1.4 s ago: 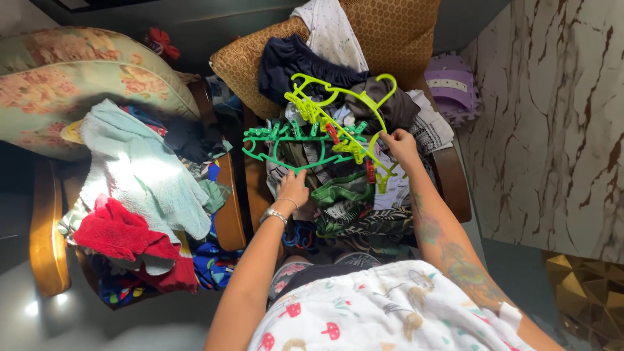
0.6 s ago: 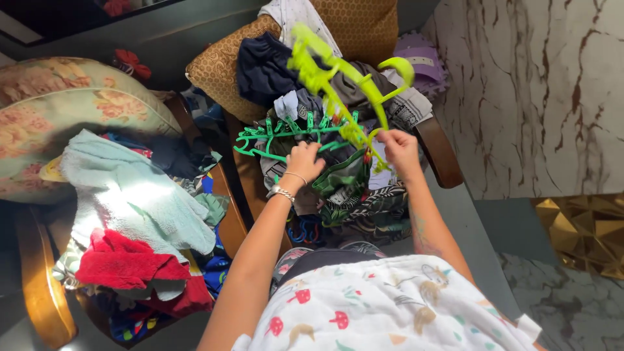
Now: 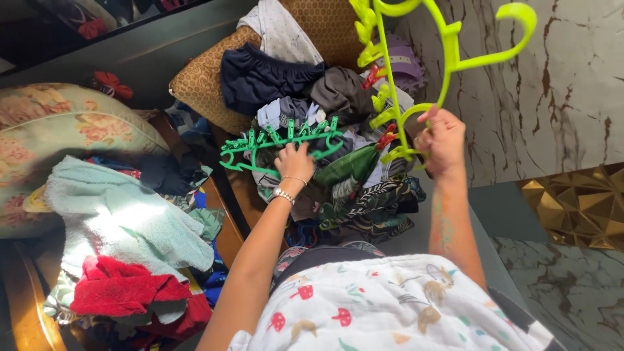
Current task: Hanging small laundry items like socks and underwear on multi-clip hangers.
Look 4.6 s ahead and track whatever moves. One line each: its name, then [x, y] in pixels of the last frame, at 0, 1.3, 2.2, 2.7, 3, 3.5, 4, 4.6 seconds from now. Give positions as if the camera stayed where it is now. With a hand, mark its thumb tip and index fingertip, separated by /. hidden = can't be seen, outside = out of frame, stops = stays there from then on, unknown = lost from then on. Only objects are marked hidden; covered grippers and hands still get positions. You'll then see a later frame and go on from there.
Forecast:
lime green clip hanger: [414, 63] [342, 76] [86, 222] outside outside outside outside outside
green clip hanger: [280, 151] [295, 176] [295, 176] [295, 176] [295, 176] hidden hidden hidden
left hand: [312, 157]/[307, 143] [254, 178]/[243, 176] [87, 247]/[52, 254] outside outside outside outside outside
right hand: [435, 108]/[423, 123] [394, 76]/[382, 96] [135, 228]/[161, 231] outside/[210, 349] outside outside outside outside

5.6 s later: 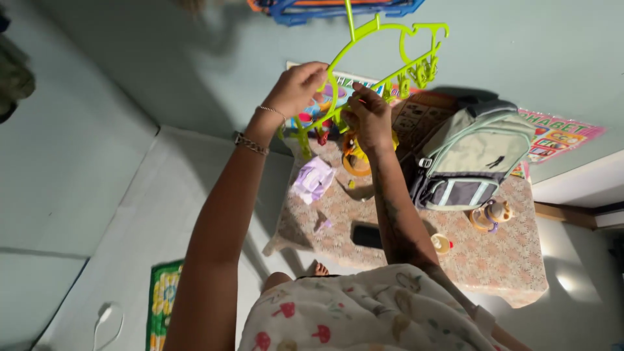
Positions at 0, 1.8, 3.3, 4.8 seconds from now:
right hand: [351, 99]/[353, 87] [327, 27]/[327, 25] outside unknown

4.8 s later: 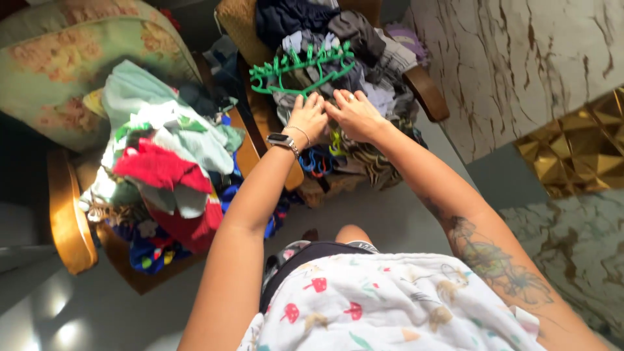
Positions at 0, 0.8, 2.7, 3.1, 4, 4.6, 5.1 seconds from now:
green clip hanger: [302, 73] [309, 64] outside outside outside outside outside
navy socks with white marks: hidden hidden [77, 94] [70, 108] [47, 103] [61, 137] [61, 137]
pink and teal socks: hidden hidden hidden hidden [67, 76] [39, 76] [45, 95]
gray-brown socks: hidden hidden hidden hidden [96, 92] [77, 91] [86, 98]
olive socks with striped cuffs: hidden hidden hidden hidden [111, 79] [96, 72] [98, 81]
light blue socks: hidden hidden hidden hidden [118, 34] [100, 21] [102, 41]
black underwear: hidden hidden hidden hidden [139, 48] [127, 37] [126, 52]
blue-gray underwear: hidden hidden hidden hidden [153, 39] [141, 21] [136, 35]
pale green underwear: hidden hidden hidden hidden [173, 54] [162, 39] [159, 43]
taupe underwear with dark waistband: hidden hidden hidden hidden [190, 57] [183, 39] [175, 44]
left hand: [318, 125]/[325, 112] [297, 100]/[296, 81] outside outside outside outside outside
right hand: [341, 120]/[326, 103] [338, 86]/[331, 79] unknown

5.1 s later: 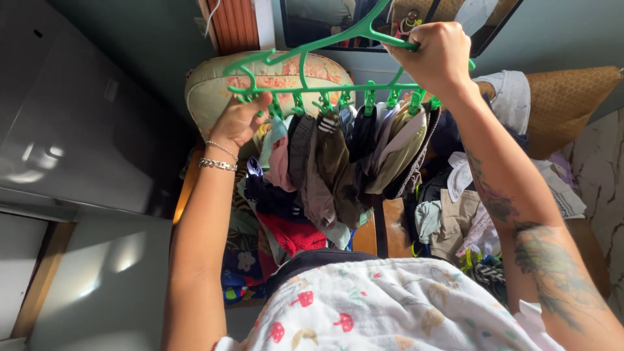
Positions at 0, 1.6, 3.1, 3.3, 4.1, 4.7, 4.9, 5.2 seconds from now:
green clip hanger: [349, 66] [317, 34] [282, 58] [295, 55] [267, 57] [271, 55] [245, 67] [240, 57]
pink and teal socks: [279, 156] [237, 188] hidden hidden hidden hidden hidden hidden
gray-brown socks: [310, 171] [280, 227] stops
olive socks with striped cuffs: [334, 166] hidden [311, 218] stops
light blue socks: [348, 125] hidden [283, 144] [260, 130] [247, 179] stops
black underwear: [364, 141] hidden [309, 147] [295, 136] [287, 146] [286, 142] [279, 154] [267, 188]
blue-gray underwear: [383, 132] hidden [326, 149] [310, 130] [300, 138] [298, 134] [292, 155] [275, 147]
pale green underwear: [402, 148] hidden [350, 153] [335, 148] [322, 153] [322, 154] [316, 163] [305, 158]
taupe underwear with dark waistband: [419, 156] hidden [368, 162] [361, 161] [348, 161] [349, 163] [343, 170] [336, 166]
left hand: [266, 96]/[267, 88] [252, 43]/[248, 36] [286, 85]/[278, 82] [260, 63]/[256, 54] [284, 93]/[278, 82] [277, 83]/[271, 70] [271, 95]/[270, 88] [258, 88]/[254, 72]

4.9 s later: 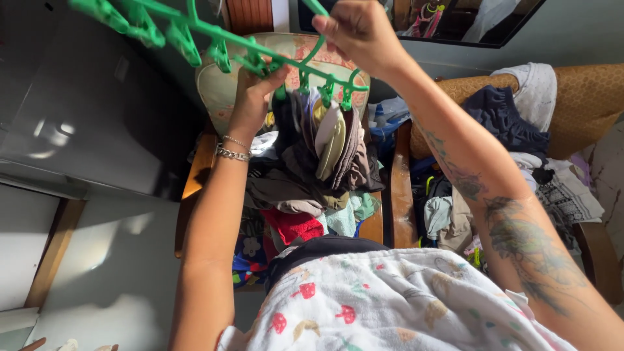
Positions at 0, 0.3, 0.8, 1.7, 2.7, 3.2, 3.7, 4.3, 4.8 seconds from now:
green clip hanger: [258, 37] [254, 25] [226, 38] [231, 24] [195, 34] [182, 30] [200, 21] [187, 17] [292, 13]
black underwear: [290, 132] [276, 166] [276, 166] hidden hidden hidden hidden hidden hidden
blue-gray underwear: [307, 122] [291, 111] [290, 125] [247, 182] [247, 182] [247, 182] [247, 182] [247, 182] hidden
pale green underwear: [330, 138] [318, 132] [313, 135] [282, 131] [267, 133] [236, 154] stops
taupe underwear with dark waistband: [355, 151] [348, 146] [345, 147] [329, 141] [319, 146] [309, 148] [320, 142] [300, 158] [312, 152]
left hand: [285, 69]/[283, 62] [272, 60]/[268, 44] [288, 85]/[283, 71] [267, 71]/[258, 43] [264, 72]/[260, 63] [255, 80]/[249, 57] [290, 92]/[286, 68] [225, 60]/[225, 46] [296, 180]/[296, 160]
right hand: [320, 19]/[328, 34] [310, 7]/[315, 27] [295, 18]/[306, 33] [271, 6]/[280, 17] [260, 39]/[261, 37] [257, 26]/[258, 32] [268, 17]/[268, 30] outside/[220, 5] [363, 16]/[358, 16]

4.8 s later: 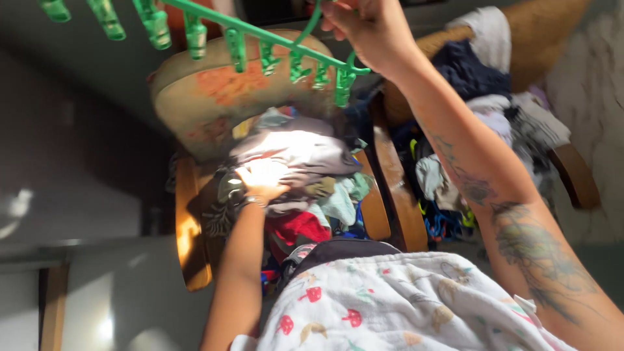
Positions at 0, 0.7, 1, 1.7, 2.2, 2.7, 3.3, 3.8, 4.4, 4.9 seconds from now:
green clip hanger: [249, 24] [438, 61] [582, 156] outside outside outside outside outside outside outside
leaf-print garment: hidden [494, 224] [494, 224] [494, 224] [494, 224] [500, 230] [611, 126] [568, 154] [538, 66] [490, 116]
blue plastic hanger: hidden hidden hidden hidden hidden hidden hidden [580, 104] outside [589, 77]
left hand: [289, 187]/[282, 167] [366, 141]/[371, 117] [492, 182]/[490, 144] outside [502, 210]/[503, 193] [497, 211]/[492, 205] [556, 92]/[565, 93] [584, 106]/[583, 113] outside [601, 137]/[606, 126]
right hand: [327, 10]/[321, 11] [500, 70]/[497, 70] outside/[623, 159] outside outside outside outside outside outside [600, 74]/[597, 72]

